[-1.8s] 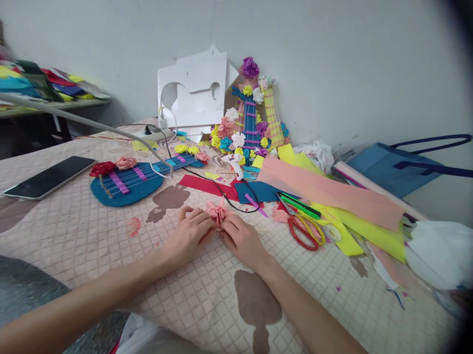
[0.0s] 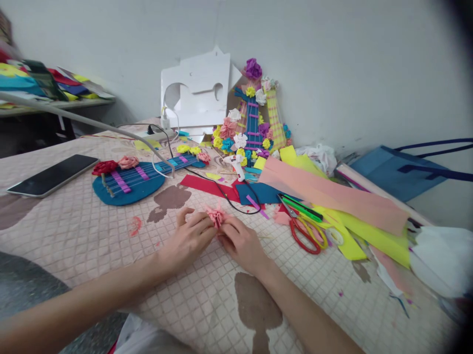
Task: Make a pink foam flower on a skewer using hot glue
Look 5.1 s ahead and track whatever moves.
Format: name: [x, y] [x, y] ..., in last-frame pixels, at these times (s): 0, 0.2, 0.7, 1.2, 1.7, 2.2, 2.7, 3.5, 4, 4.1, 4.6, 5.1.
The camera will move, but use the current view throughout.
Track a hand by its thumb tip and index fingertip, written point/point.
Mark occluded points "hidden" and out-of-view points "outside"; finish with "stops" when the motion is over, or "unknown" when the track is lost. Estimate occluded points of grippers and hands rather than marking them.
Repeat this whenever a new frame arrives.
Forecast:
pink foam flower: [217, 217] [216, 217] [216, 218] [213, 218] [211, 217] [211, 219] [213, 221] [211, 226] stops
wooden skewer: hidden hidden [217, 233] [215, 233] [214, 234] [215, 234] [215, 233] [210, 242] stops
left hand: [214, 232]/[217, 236] [213, 233]/[217, 236] [211, 231]/[213, 236] [212, 230]/[213, 235] [208, 232]/[211, 238] [210, 233]/[210, 238] [207, 232]/[207, 238] [209, 241]/[208, 244] [207, 242]/[210, 245] [206, 241]/[210, 244] [209, 244]/[212, 248] [206, 243]/[211, 247]
right hand: [221, 236]/[217, 233] [221, 237]/[217, 236] [221, 236]/[216, 232] [221, 236]/[216, 231] [218, 235]/[213, 236] [218, 236]/[217, 242] [213, 245]/[215, 248] [217, 242]/[215, 244] [215, 244]/[214, 245] stops

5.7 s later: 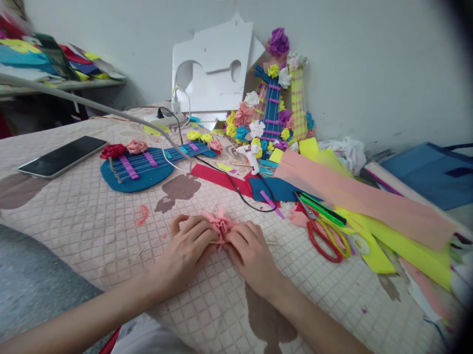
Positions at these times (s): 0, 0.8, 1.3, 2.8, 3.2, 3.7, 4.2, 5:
pink foam flower: [220, 227] [221, 229] [222, 234] [220, 238] [219, 237] [219, 237] [223, 239] [215, 237]
wooden skewer: [221, 242] [221, 244] [224, 244] [222, 248] [221, 248] [222, 249] [246, 259] [280, 204]
right hand: [228, 243]/[224, 245] [224, 251]/[226, 258] [229, 247]/[227, 248] [227, 252]/[221, 254] [225, 251]/[222, 253] [226, 253]/[220, 247] [262, 266]/[254, 267] [293, 217]/[294, 208]

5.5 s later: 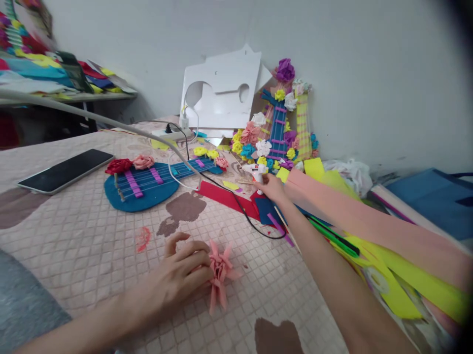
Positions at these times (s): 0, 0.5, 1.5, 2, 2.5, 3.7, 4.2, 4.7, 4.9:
white hot glue gun: [256, 173] [277, 181] [259, 289] [257, 288] [260, 294] [253, 171] [250, 173] stops
left hand: [216, 279]/[216, 282] [210, 274]/[215, 281] [204, 282]/[216, 287] [205, 281]/[216, 285] [207, 280]/[219, 283] [216, 265]/[216, 274] [216, 265]/[217, 274] [217, 267]/[220, 271] [218, 269]/[220, 272]
right hand: [253, 183]/[258, 180] [274, 192]/[276, 202] [268, 309]/[281, 312] [264, 305]/[279, 311] [265, 313]/[274, 314] [248, 176]/[250, 180] [249, 181]/[253, 176] [239, 248]/[238, 228] [227, 272]/[228, 244]

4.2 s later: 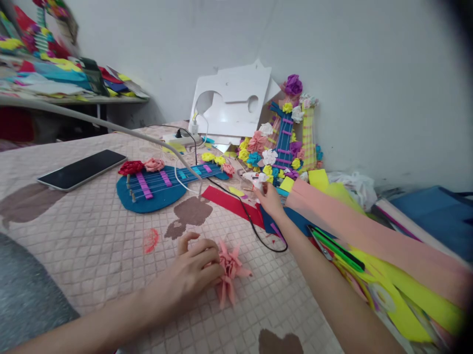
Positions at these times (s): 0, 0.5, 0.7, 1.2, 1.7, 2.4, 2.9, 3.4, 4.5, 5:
left hand: [224, 271]/[224, 280] [225, 273]/[226, 277] [226, 274]/[227, 278] [220, 270]/[223, 264] [217, 268]/[224, 254] stops
right hand: [255, 188]/[259, 183] [247, 255]/[246, 234] [233, 279]/[235, 250] [235, 279]/[235, 249] [258, 274]/[250, 267] [245, 279]/[240, 284] [289, 256]/[286, 261] [323, 243]/[318, 261] [292, 189]/[292, 186] [291, 240]/[282, 232]

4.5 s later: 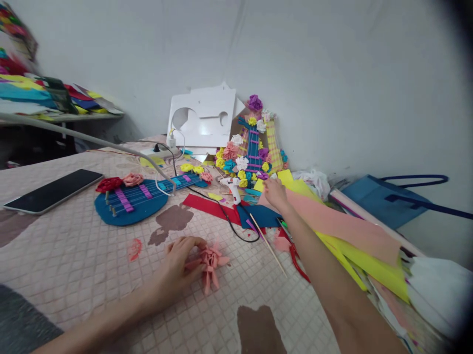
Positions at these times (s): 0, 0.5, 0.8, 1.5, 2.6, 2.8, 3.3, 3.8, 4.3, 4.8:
pink foam flower: [211, 262] [212, 260] [211, 260] [216, 257] [212, 258] [214, 258] [211, 257] [213, 256] [215, 254] [215, 244]
left hand: [201, 263]/[205, 250] [200, 263]/[206, 250] [201, 263]/[204, 242] [208, 261]/[207, 242] [199, 266]/[199, 254] [200, 258]/[199, 260] [197, 255]/[199, 258] [201, 253]/[201, 257] [201, 250]/[201, 253] [205, 237]/[206, 237]
right hand: [262, 189]/[262, 187] [260, 230]/[253, 225] [244, 268]/[235, 266] [243, 266]/[237, 267] [232, 287]/[232, 286] [227, 284]/[226, 286] [223, 257]/[216, 262] [226, 250]/[226, 258] [280, 226]/[279, 232] [265, 236]/[263, 243]

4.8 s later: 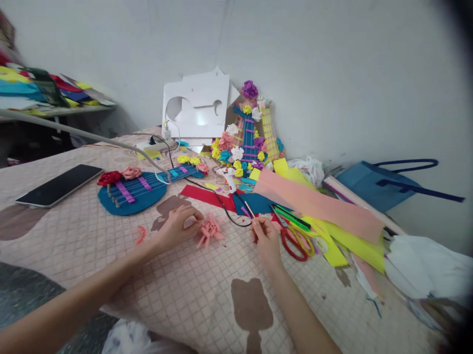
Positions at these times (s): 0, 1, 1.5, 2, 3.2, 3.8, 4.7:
wooden skewer: [253, 217] [253, 217] [260, 221] [220, 244] [219, 250] stops
left hand: [201, 223]/[202, 223] [194, 242]/[200, 240] [200, 245]/[204, 244] [193, 243]/[191, 227] [204, 249]/[208, 251] stops
right hand: [255, 221]/[254, 227] [222, 246]/[219, 249] [268, 228]/[268, 231] [231, 250]/[224, 248] [229, 254]/[223, 253] stops

